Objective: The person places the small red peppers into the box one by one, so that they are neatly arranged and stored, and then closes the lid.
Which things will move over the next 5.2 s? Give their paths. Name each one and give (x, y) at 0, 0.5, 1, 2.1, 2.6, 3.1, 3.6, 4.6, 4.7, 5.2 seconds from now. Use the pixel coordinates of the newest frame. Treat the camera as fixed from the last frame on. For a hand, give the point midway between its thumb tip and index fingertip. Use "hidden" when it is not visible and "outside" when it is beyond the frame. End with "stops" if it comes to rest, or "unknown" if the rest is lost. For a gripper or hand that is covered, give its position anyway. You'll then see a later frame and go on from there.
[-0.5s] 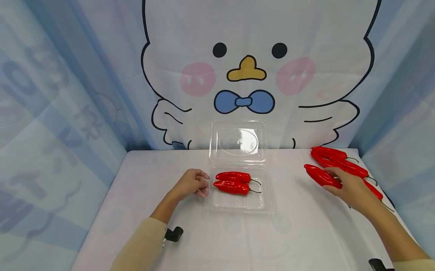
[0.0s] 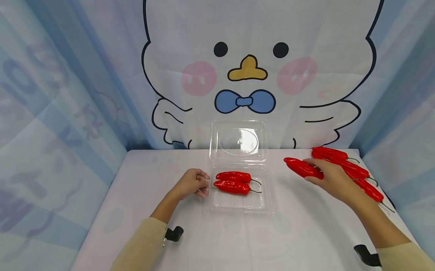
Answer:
small red pepper: (303, 169) (282, 168) (263, 172) (238, 186) (233, 192) (230, 193) stops
right hand: (305, 171) (284, 171) (266, 174) (243, 187) (238, 192) (234, 194) (233, 195) (233, 196) (233, 196) (240, 192)

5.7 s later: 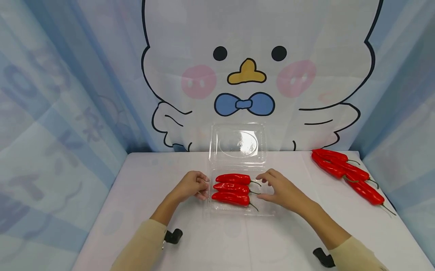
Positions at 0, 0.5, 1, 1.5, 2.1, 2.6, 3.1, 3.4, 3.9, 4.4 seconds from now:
right hand: (258, 188) (283, 184) (319, 181) (349, 179) (360, 186) (360, 189) unknown

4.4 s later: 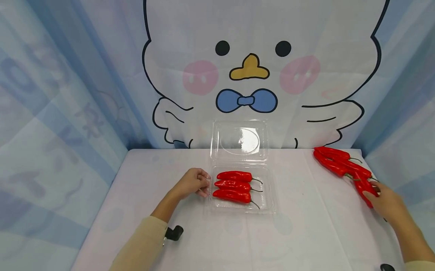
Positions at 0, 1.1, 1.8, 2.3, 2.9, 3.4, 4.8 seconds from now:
small red pepper: (366, 188) (378, 167) (332, 156) (302, 158) (273, 168) (256, 179) (231, 199)
right hand: (367, 190) (379, 171) (334, 162) (306, 161) (277, 172) (259, 182) (234, 200)

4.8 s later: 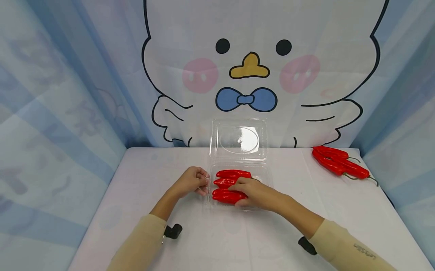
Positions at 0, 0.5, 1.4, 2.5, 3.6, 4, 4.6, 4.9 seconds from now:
right hand: (234, 198) (232, 200) (240, 201) (239, 202) (250, 191) (271, 181) (304, 167) (315, 163)

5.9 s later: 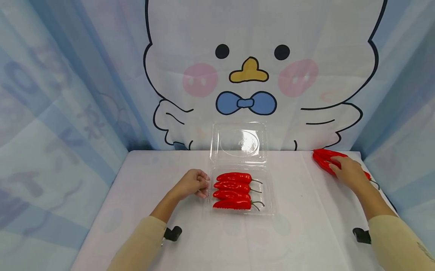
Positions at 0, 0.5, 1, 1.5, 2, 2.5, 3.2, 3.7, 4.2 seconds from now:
small red pepper: (327, 165) (326, 167) (325, 169) (325, 170) (323, 170) (323, 170) (323, 170) (322, 171) (315, 166)
right hand: (330, 164) (330, 167) (329, 168) (328, 170) (326, 172) (326, 171) (326, 173) (325, 173) (317, 168)

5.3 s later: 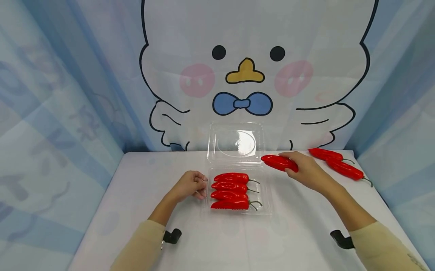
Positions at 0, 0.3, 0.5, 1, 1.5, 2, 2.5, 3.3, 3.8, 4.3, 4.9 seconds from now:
small red pepper: (280, 163) (270, 163) (263, 163) (246, 166) (236, 170) (231, 172) stops
right hand: (284, 164) (274, 164) (267, 165) (251, 167) (241, 171) (236, 173) (234, 175) (234, 174) (237, 173) (249, 169) (274, 166)

